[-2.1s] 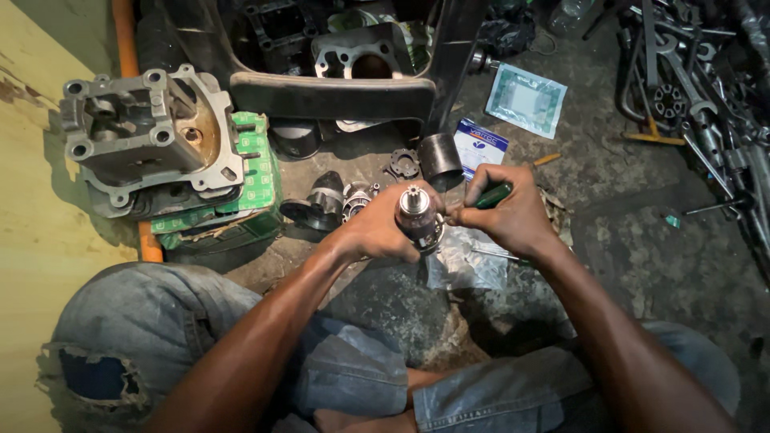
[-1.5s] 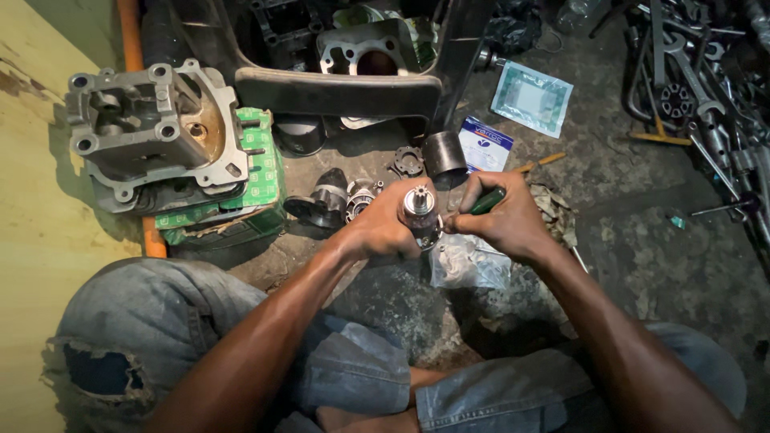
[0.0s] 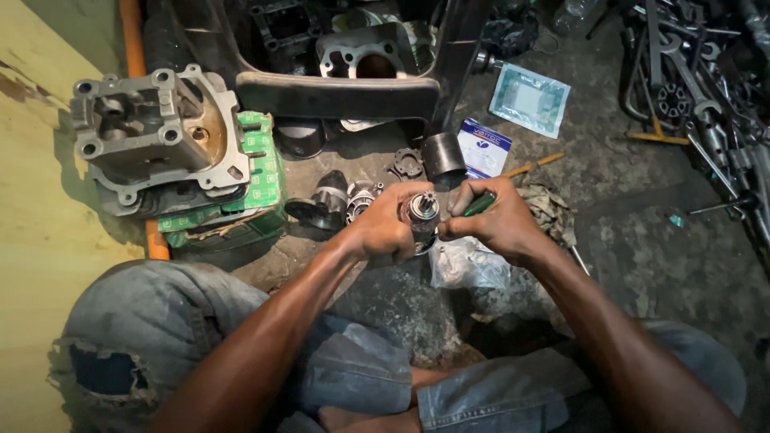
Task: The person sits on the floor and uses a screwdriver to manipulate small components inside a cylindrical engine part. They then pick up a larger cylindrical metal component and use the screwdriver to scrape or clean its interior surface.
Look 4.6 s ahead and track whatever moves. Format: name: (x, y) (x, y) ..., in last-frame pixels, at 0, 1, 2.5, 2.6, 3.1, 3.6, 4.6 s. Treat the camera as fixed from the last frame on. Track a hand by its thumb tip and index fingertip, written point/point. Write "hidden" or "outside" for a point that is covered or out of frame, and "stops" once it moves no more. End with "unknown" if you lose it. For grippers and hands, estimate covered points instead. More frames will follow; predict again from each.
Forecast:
starter motor armature with end cap: (421, 219) (423, 224) (405, 217) (407, 219) (411, 226) (412, 230) (389, 186)
small green-handled screwdriver: (474, 207) (465, 212) (463, 225) (463, 226) (461, 227) (458, 227) (461, 235)
left hand: (409, 252)/(425, 220) (407, 256)/(422, 226) (408, 201)/(427, 215) (407, 195)/(426, 220) (422, 207)/(428, 226) (424, 210)/(425, 228) (392, 148)/(404, 175)
right hand: (448, 227)/(459, 218) (444, 233)/(452, 225) (432, 241)/(438, 237) (435, 240)/(438, 236) (432, 246)/(432, 239) (435, 246)/(436, 240) (441, 251)/(459, 249)

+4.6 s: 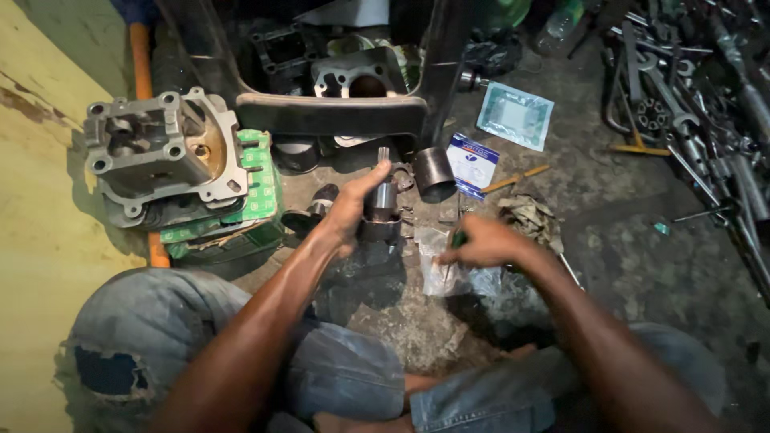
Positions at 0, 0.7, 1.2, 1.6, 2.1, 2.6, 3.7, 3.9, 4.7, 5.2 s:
starter motor armature with end cap: (383, 198) (385, 293) (388, 224) (364, 185) (357, 183) (347, 179) (351, 187) stops
small green-handled screwdriver: (455, 245) (436, 290) hidden hidden hidden (459, 235) (440, 304) (436, 317) stops
black cylindrical motor housing: (433, 172) (433, 172) (433, 172) (433, 172) (433, 172) (433, 172) (394, 212) (394, 212) (381, 217) (394, 228)
dirty beige rag: (529, 221) (529, 221) (529, 221) (529, 221) (529, 221) (529, 221) (529, 221) (529, 221) (384, 248) (410, 246)
left hand: (385, 162)/(398, 188) (413, 263)/(391, 265) (388, 186)/(376, 190) (367, 163)/(350, 152) (355, 184)/(341, 168) (364, 184)/(334, 171) (402, 186)/(409, 205) (401, 187)/(405, 206) (381, 181)/(401, 200) (423, 204)/(448, 212)
right hand: (435, 261)/(452, 259) (436, 282)/(457, 266) (434, 282)/(436, 264) (439, 262)/(435, 242) (447, 257)/(442, 237) (454, 201)/(435, 205) (409, 226)/(425, 207) (428, 252)/(437, 228) (382, 232)/(395, 187) (445, 173)/(431, 173)

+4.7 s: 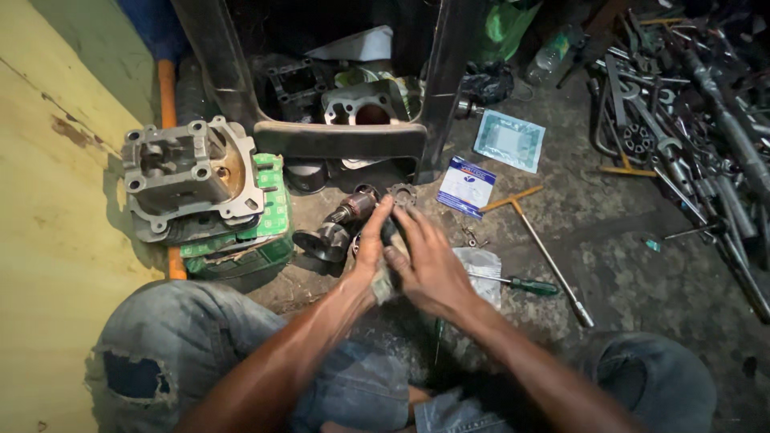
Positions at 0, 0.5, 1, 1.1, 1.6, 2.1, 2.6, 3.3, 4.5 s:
black cylindrical motor housing: (385, 235) (398, 245) (411, 257) (411, 257) (412, 258) (413, 259) (433, 261) (415, 258) (409, 257)
dirty beige rag: (389, 262) (414, 260) (417, 238) (409, 243) (401, 235) (430, 245) (442, 244) (438, 262) (427, 237)
left hand: (385, 200)/(404, 218) (425, 222)/(449, 229) (405, 206)/(422, 212) (396, 208)/(418, 213) (370, 195)/(400, 209) (395, 192)/(421, 223) (418, 204)/(429, 229) (381, 206)/(401, 223) (389, 195)/(422, 224)
right hand: (386, 248)/(398, 205) (446, 192)/(432, 193) (436, 186)/(418, 191) (423, 198)/(418, 192) (398, 221)/(410, 200) (451, 194)/(396, 206) (457, 188)/(436, 216) (449, 192)/(434, 243) (436, 202)/(426, 194)

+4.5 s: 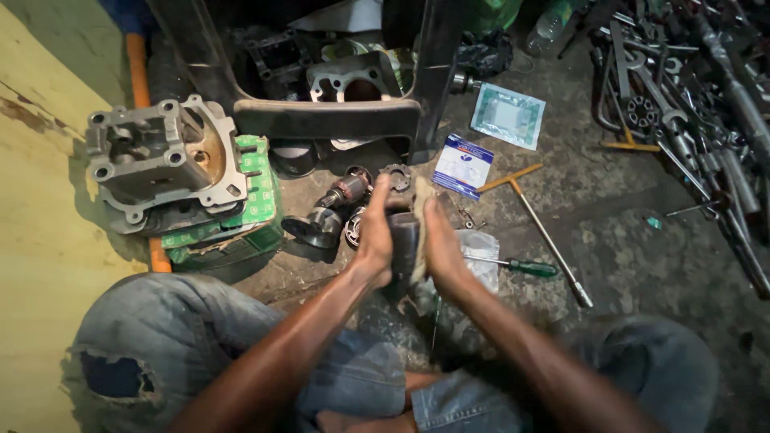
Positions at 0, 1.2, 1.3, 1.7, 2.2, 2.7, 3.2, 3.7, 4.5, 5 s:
small green-handled screwdriver: (436, 315) (436, 315) (436, 315) (428, 298) (435, 264) (422, 301) (414, 297) (410, 312) (410, 306) (413, 314)
black cylindrical motor housing: (404, 241) (379, 236) (383, 239) (378, 260) (368, 266) (349, 315) stops
dirty beige rag: (421, 223) (520, 265) (527, 281) (559, 289) stops
left hand: (382, 178)/(417, 207) (407, 208)/(387, 211) (398, 261)/(384, 223) (374, 296)/(400, 248) (367, 287)/(388, 264) (358, 342)/(367, 329) stops
right hand: (430, 185)/(420, 175) (466, 235)/(482, 238) (485, 257)/(498, 245) (421, 309)/(432, 283) (426, 264)/(420, 258) (408, 310)/(404, 296) (407, 304)/(392, 288) (402, 315)/(389, 304) (401, 313)/(392, 301) (405, 324)/(395, 310)

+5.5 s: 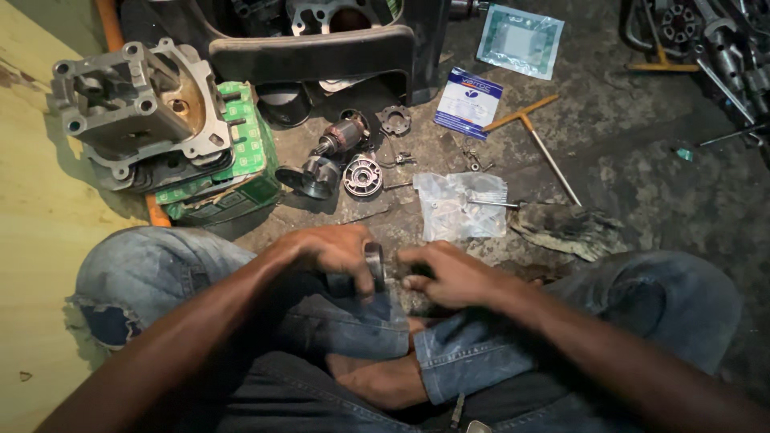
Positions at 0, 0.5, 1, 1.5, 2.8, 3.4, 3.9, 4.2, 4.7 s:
small green-handled screwdriver: (415, 269) (410, 272) (408, 271) (405, 263) (411, 233) (407, 243) (409, 238) (437, 202) (422, 228)
black cylindrical motor housing: (356, 269) (356, 269) (351, 267) (354, 268) (376, 245) (376, 227) (377, 223) (365, 228) (369, 226)
left hand: (362, 297)/(370, 280) (363, 296)/(372, 282) (362, 294)/(372, 280) (360, 301)/(378, 285) (363, 274)/(379, 221) (367, 247)/(381, 197) (365, 246)/(384, 194) (385, 223)/(372, 212) (362, 194)/(368, 201)
right hand: (410, 284)/(406, 272) (421, 283)/(396, 265) (418, 279)/(400, 267) (418, 272)/(398, 254) (409, 246)/(406, 233) (402, 252)/(401, 244) (400, 248)/(401, 238) (429, 214)/(425, 209) (418, 236)/(417, 224)

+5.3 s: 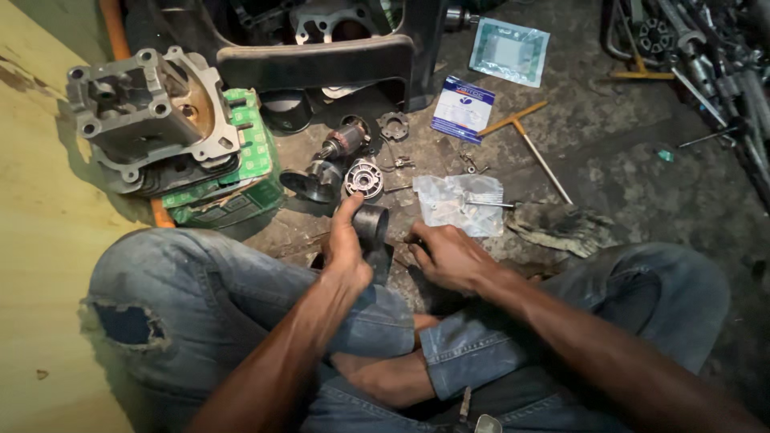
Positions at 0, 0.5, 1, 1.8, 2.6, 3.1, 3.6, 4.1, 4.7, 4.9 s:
small green-handled screwdriver: (413, 239) (407, 230) (410, 242) (414, 229) (405, 229) (410, 217) (413, 231) (411, 240) (409, 256) (408, 253)
black cylindrical motor housing: (368, 226) (375, 227) (373, 227) (373, 221) (362, 208) (360, 203) (360, 208) (369, 215) (372, 218) (386, 225)
left hand: (358, 198)/(363, 204) (367, 196)/(372, 204) (366, 198)/(368, 209) (362, 195)/(367, 200) (345, 187)/(353, 176) (339, 174)/(349, 169) (329, 176)/(353, 179) (345, 185)/(366, 190) (351, 188)/(371, 198) (366, 191)/(384, 204)
right hand: (413, 250)/(412, 238) (408, 238)/(408, 228) (410, 248)/(408, 236) (411, 241)/(410, 230) (403, 236)/(402, 226) (407, 232)/(401, 222) (408, 239)/(404, 221) (402, 248)/(399, 235) (401, 264)/(398, 245) (403, 266)/(398, 247)

